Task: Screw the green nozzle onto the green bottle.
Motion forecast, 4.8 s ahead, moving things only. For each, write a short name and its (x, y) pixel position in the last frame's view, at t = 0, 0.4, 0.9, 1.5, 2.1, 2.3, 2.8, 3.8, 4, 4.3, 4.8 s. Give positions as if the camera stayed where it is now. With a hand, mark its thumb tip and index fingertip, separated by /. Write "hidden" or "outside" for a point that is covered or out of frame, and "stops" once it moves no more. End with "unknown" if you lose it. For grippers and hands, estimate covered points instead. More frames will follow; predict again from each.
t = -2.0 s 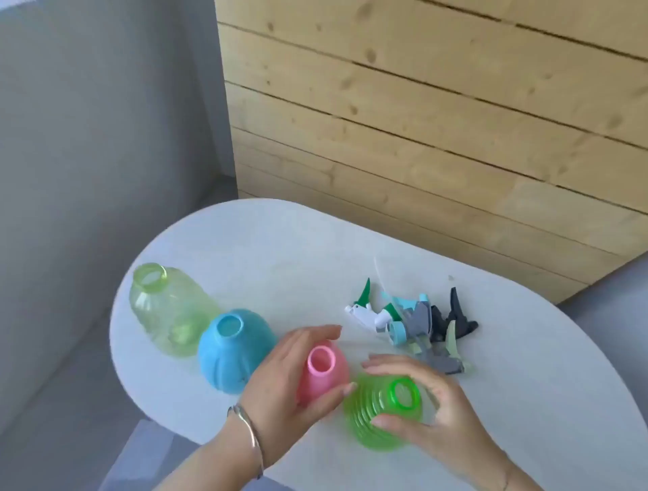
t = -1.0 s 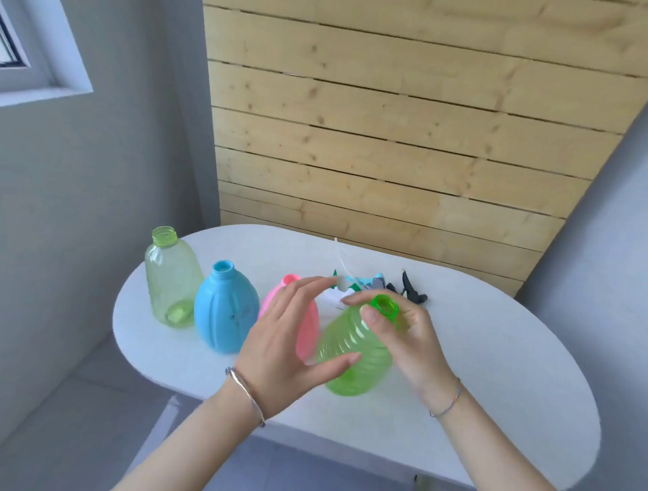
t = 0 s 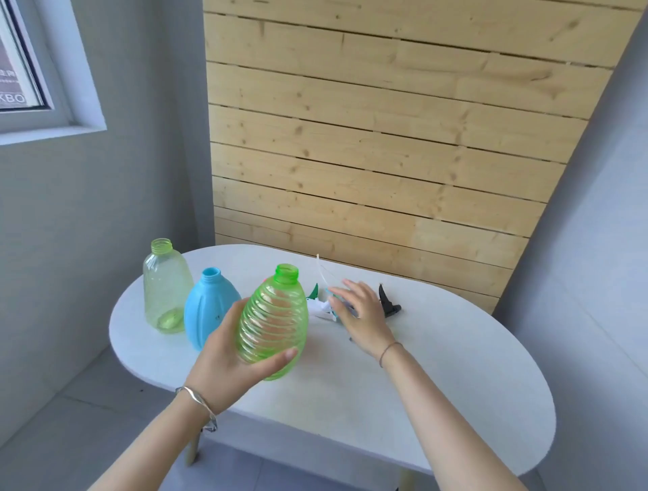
green ribbed bottle: (273, 324) (236, 273) (240, 272) (256, 278) (236, 281) (233, 279) (255, 286) (250, 289) (256, 288) (253, 290) (251, 291)
white and green spray nozzle: (320, 306) (320, 306) (310, 288) (343, 256) (402, 219) (403, 214) (343, 212) (319, 225) (326, 222) (323, 221) (320, 221)
left hand: (296, 356)/(273, 307) (261, 300)/(232, 260) (265, 297)/(235, 255) (281, 309)/(250, 262) (259, 314)/(224, 267) (256, 311)/(218, 263) (263, 322)/(236, 256) (213, 264)/(247, 273) (249, 293)/(242, 271) (231, 289)/(217, 250) (243, 292)/(257, 276)
right hand: (331, 298)/(327, 290) (301, 308)/(313, 301) (297, 288)/(308, 299) (352, 245)/(332, 252) (392, 214)/(381, 213) (393, 209)/(383, 211) (330, 221)/(322, 212) (296, 252)/(294, 243) (301, 247)/(300, 243) (301, 250)/(298, 244) (298, 252)/(295, 243)

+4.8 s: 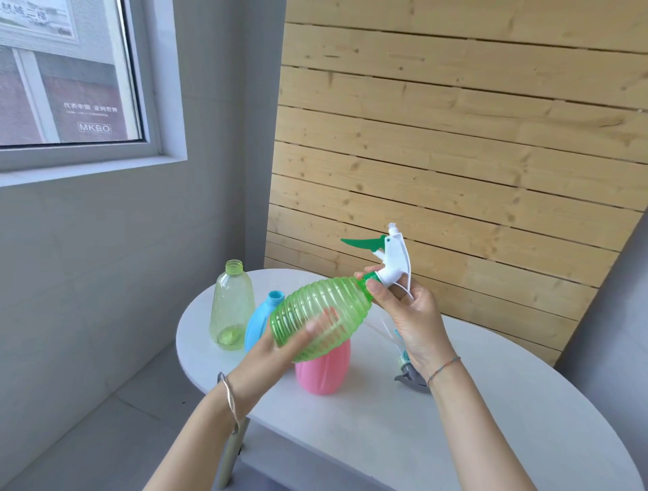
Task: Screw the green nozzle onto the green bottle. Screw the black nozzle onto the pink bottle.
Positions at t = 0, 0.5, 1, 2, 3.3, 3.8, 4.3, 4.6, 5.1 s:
green ribbed bottle: (320, 318) (320, 320) (321, 317) (331, 315) (375, 380) stops
white and green spray nozzle: (391, 256) (389, 258) (393, 258) (394, 247) (395, 323) stops
pink bottle: (323, 364) (323, 364) (323, 364) (323, 364) (323, 364) (323, 364) (323, 364) (323, 364) (329, 351)
black spray nozzle: (431, 338) (431, 338) (431, 338) (431, 338) (431, 338) (431, 338) (427, 334) (434, 334) (475, 302)
left hand: (317, 319)/(324, 304) (289, 296)/(320, 316) (305, 313)/(300, 293) (300, 301)/(338, 315) (328, 333)/(317, 309) (332, 326)/(321, 300) (337, 312)/(331, 292) (338, 314)/(330, 293) (347, 357)/(327, 307)
right hand: (370, 285)/(364, 275) (363, 284)/(359, 279) (364, 281)/(361, 275) (375, 289)/(364, 264) (378, 356)/(381, 335) (436, 320)/(447, 328) (403, 334)/(423, 337) (411, 342)/(431, 336) (454, 300)/(456, 301)

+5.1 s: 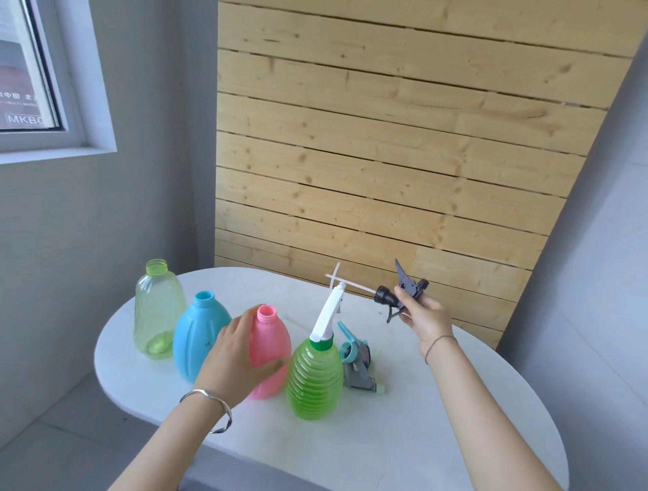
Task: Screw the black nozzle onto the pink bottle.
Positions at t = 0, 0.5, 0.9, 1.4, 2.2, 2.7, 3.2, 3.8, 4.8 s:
pink bottle: (266, 351) (265, 336) (244, 290) (211, 281) (178, 298) (216, 307) (235, 328) (224, 324) (226, 332)
black spray nozzle: (403, 291) (422, 289) (415, 254) (313, 246) (358, 205) (278, 225) (280, 233) (262, 218) (230, 218)
left hand: (285, 356)/(264, 305) (281, 353)/(258, 299) (266, 307)/(224, 253) (236, 298)/(209, 257) (217, 333)/(170, 271) (244, 346)/(207, 273) (261, 355)/(240, 289) (249, 345)/(233, 286) (247, 348)/(237, 292)
right hand: (395, 289)/(397, 291) (422, 283)/(418, 287) (382, 246)/(397, 243) (280, 245)/(285, 237) (332, 225)/(334, 216) (261, 262)/(269, 246) (236, 263)/(260, 252) (240, 252)/(226, 242) (240, 259)/(228, 250)

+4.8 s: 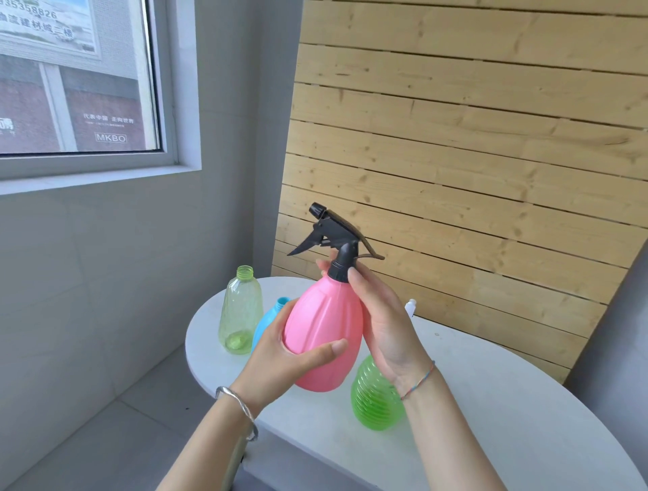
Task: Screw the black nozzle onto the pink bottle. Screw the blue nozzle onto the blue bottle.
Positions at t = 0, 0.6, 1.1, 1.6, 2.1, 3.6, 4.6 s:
pink bottle: (323, 333) (330, 338) (323, 331) (313, 351) (317, 359) (334, 365) (329, 368)
black spray nozzle: (335, 236) (369, 250) (367, 245) (331, 267) (312, 281) (348, 305) (346, 313)
blue bottle: (268, 324) (268, 324) (268, 324) (268, 324) (268, 324) (268, 324) (279, 341)
left hand: (342, 349)/(325, 300) (344, 354)/(330, 307) (349, 358)/(324, 297) (314, 282)/(312, 257) (309, 287)/(308, 266) (348, 351)/(334, 312) (298, 347)/(267, 309)
right hand: (340, 271)/(326, 263) (343, 275)/(339, 270) (343, 268)/(335, 263) (307, 299)/(301, 285) (369, 282)/(364, 271) (403, 307)/(389, 312) (348, 284)/(343, 277)

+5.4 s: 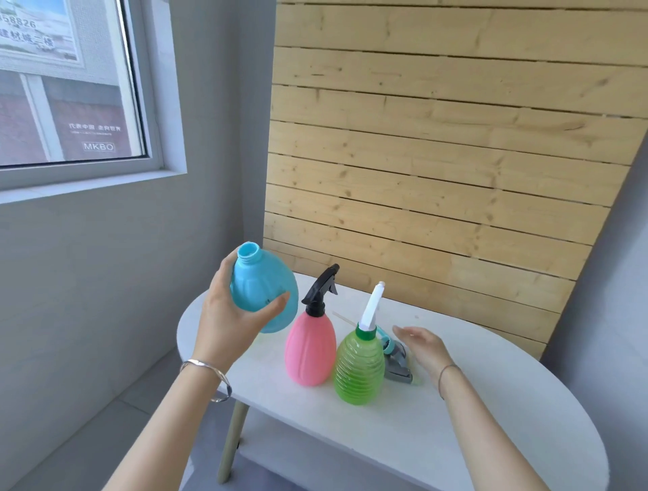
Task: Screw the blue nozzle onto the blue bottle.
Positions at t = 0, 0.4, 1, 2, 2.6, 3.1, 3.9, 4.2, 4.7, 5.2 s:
blue bottle: (263, 289) (275, 296) (262, 294) (247, 291) (269, 306) (269, 298) (259, 292) (265, 284) (277, 284) (268, 290)
blue and gray spray nozzle: (391, 347) (386, 348) (430, 323) (364, 217) (303, 252) (323, 241) (340, 242) (352, 235) (358, 236) (350, 240)
left hand: (286, 296)/(251, 251) (291, 305)/(259, 254) (283, 301)/(246, 264) (275, 314)/(245, 261) (296, 331)/(275, 270) (303, 322)/(265, 259) (229, 258)/(252, 261) (249, 268)/(267, 262) (254, 274)/(259, 259) (242, 268)/(268, 266)
right hand: (392, 330)/(397, 335) (381, 327)/(396, 356) (406, 324)/(413, 334) (335, 241)/(356, 221) (282, 289)/(297, 257) (295, 273)/(319, 242) (309, 277)/(318, 260) (319, 261)/(329, 249) (327, 259)/(334, 254) (322, 263)/(323, 261)

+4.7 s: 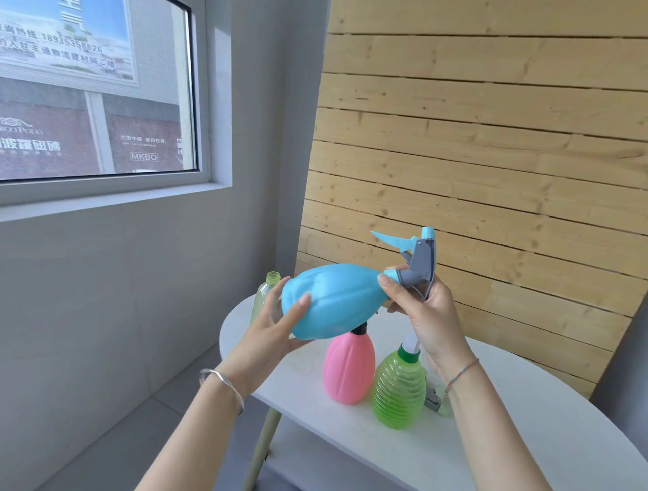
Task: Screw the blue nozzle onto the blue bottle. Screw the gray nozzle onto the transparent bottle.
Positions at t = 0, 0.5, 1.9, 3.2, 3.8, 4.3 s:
blue bottle: (334, 301) (327, 306) (323, 309) (283, 308) (298, 338) (293, 339)
blue and gray spray nozzle: (417, 260) (409, 263) (402, 261) (325, 253) (317, 290) (316, 291)
left hand: (311, 289)/(311, 274) (302, 283)/(320, 281) (305, 291)/(313, 289) (254, 287)/(267, 291) (288, 306)/(301, 302) (268, 297)/(289, 304)
right hand: (380, 279)/(387, 275) (374, 283)/(375, 280) (369, 281)/(372, 277) (310, 244)/(316, 242) (306, 282)/(310, 282) (307, 268)/(326, 264)

